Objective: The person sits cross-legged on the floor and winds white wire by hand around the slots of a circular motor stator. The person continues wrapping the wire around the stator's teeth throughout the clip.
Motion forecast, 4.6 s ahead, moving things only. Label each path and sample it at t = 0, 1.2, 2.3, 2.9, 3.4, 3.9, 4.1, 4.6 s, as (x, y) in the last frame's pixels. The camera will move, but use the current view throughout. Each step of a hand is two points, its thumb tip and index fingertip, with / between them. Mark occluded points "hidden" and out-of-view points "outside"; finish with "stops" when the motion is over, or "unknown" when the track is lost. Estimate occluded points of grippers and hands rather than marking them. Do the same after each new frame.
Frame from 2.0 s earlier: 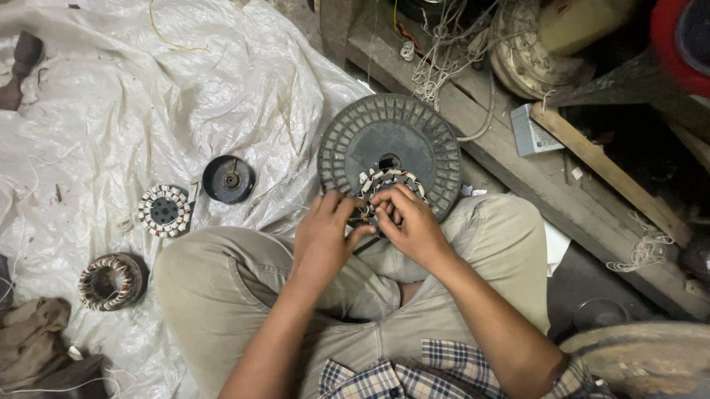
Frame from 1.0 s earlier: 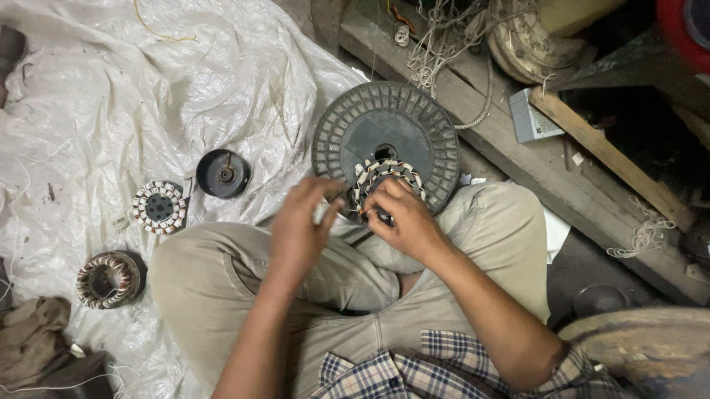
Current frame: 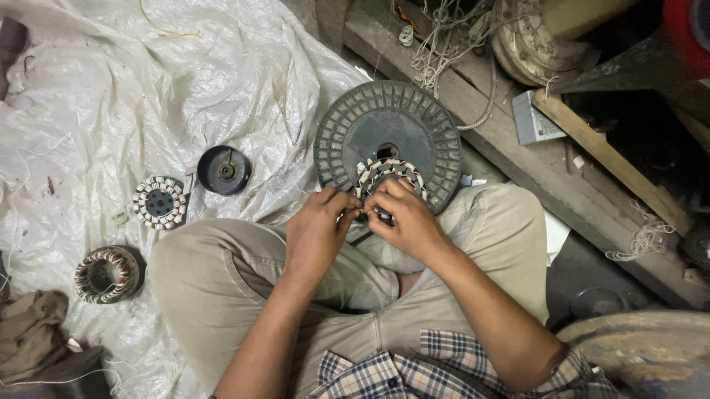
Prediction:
thin white wire: (362, 212) (364, 205) (290, 201) (337, 206) (360, 210) (361, 209) (363, 203) (360, 209)
left hand: (357, 213)/(355, 204) (367, 205)/(358, 206) (227, 177)/(189, 176) (337, 197)/(319, 178) (359, 215)/(358, 202) (355, 209)/(353, 203) (363, 215)/(357, 195) (339, 193)/(349, 213)

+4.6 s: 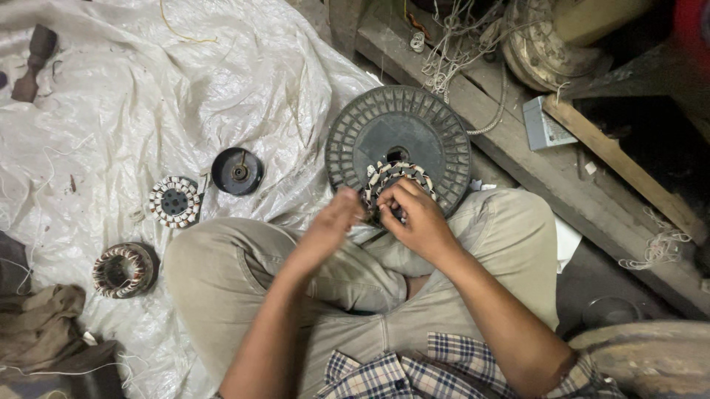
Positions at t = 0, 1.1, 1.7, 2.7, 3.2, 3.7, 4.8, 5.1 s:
thin white wire: (369, 211) (367, 211) (372, 209) (307, 199) (347, 201) (365, 210) (372, 209) (368, 204)
left hand: (349, 195)/(358, 215) (363, 216)/(363, 199) (364, 212)/(366, 207) (189, 179)/(227, 189) (335, 193)/(329, 169) (364, 215)/(362, 197) (370, 214)/(368, 210) (366, 199)/(358, 197)

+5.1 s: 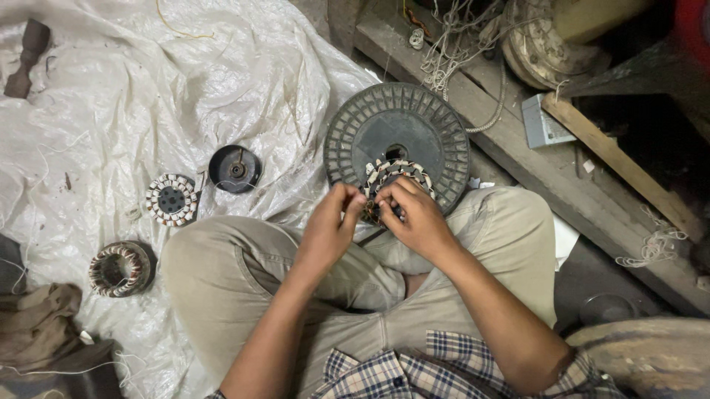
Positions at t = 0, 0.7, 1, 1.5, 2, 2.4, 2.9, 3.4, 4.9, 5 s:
thin white wire: (367, 202) (313, 195) (301, 195) (365, 204) stops
left hand: (365, 197)/(358, 195) (220, 171)/(245, 195) (215, 174)/(198, 166) (361, 210)/(360, 194) (370, 207)/(363, 201) (364, 211)/(361, 205) (368, 205)/(361, 201) (360, 206)/(359, 200) stops

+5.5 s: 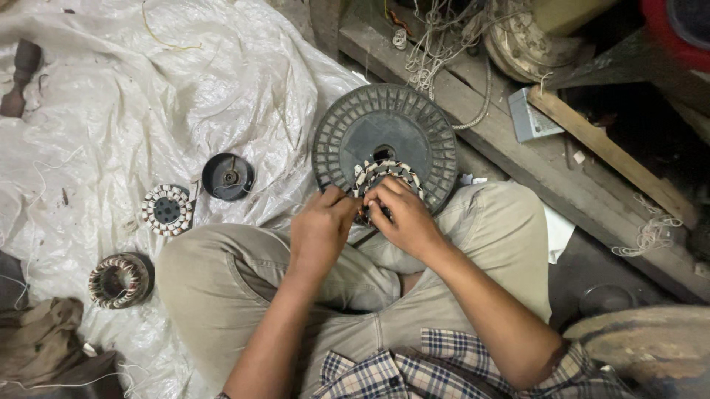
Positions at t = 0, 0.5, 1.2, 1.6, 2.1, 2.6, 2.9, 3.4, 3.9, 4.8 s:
thin white wire: (361, 202) (361, 203) (362, 202) (360, 199) (361, 200) (353, 202) (363, 194) (348, 199) (365, 205) (291, 205)
left hand: (354, 209)/(357, 205) (360, 213)/(352, 199) (358, 211)/(349, 197) (358, 202)/(356, 211) (364, 213)/(353, 197) (350, 196)/(352, 195) (364, 212)/(353, 195) (329, 191)/(339, 209) (373, 220)/(362, 203) (217, 174)/(199, 159)
right hand: (372, 206)/(370, 200) (372, 201)/(370, 197) (372, 201)/(369, 195) (369, 208)/(366, 197) (370, 199)/(373, 194) (361, 212)/(363, 202) (383, 191)/(382, 189) (363, 215)/(361, 191) (380, 201)/(382, 197) (370, 206)/(367, 192)

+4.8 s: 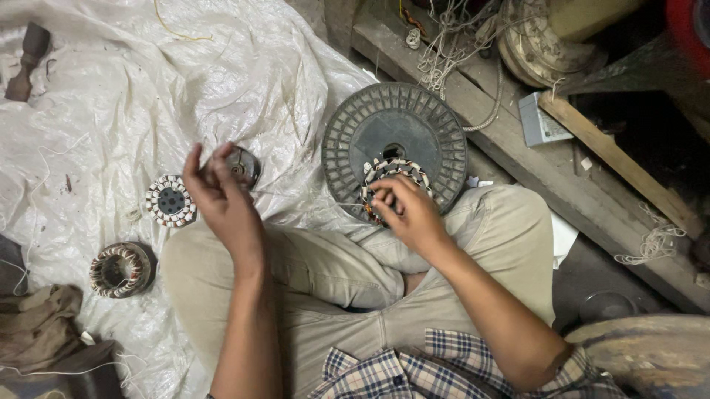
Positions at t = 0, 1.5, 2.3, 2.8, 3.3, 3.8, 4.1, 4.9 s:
thin white wire: (300, 199) (368, 197) (368, 196) (367, 197) (367, 198) (362, 197) (367, 197) (356, 186)
left hand: (229, 165)/(210, 150) (351, 207)/(360, 201) (357, 198)/(360, 192) (366, 199)/(357, 193) (358, 203)/(358, 198) (362, 196)/(357, 196) (369, 200)/(364, 192) (343, 176)/(345, 169)

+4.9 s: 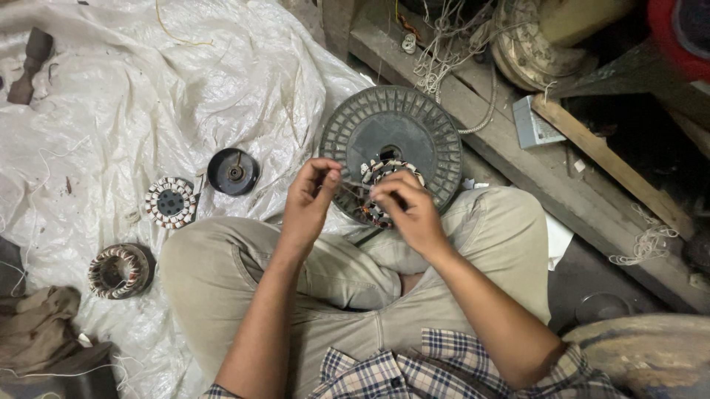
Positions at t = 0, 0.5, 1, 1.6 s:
thin white wire: (354, 184) (350, 188) (326, 180) (343, 189)
left hand: (342, 174)/(344, 167) (346, 186)/(350, 187) (236, 160)/(255, 158) (327, 183)/(304, 154)
right hand: (377, 198)/(374, 195) (369, 211)/(370, 190) (400, 185)/(395, 175) (370, 202)/(372, 195)

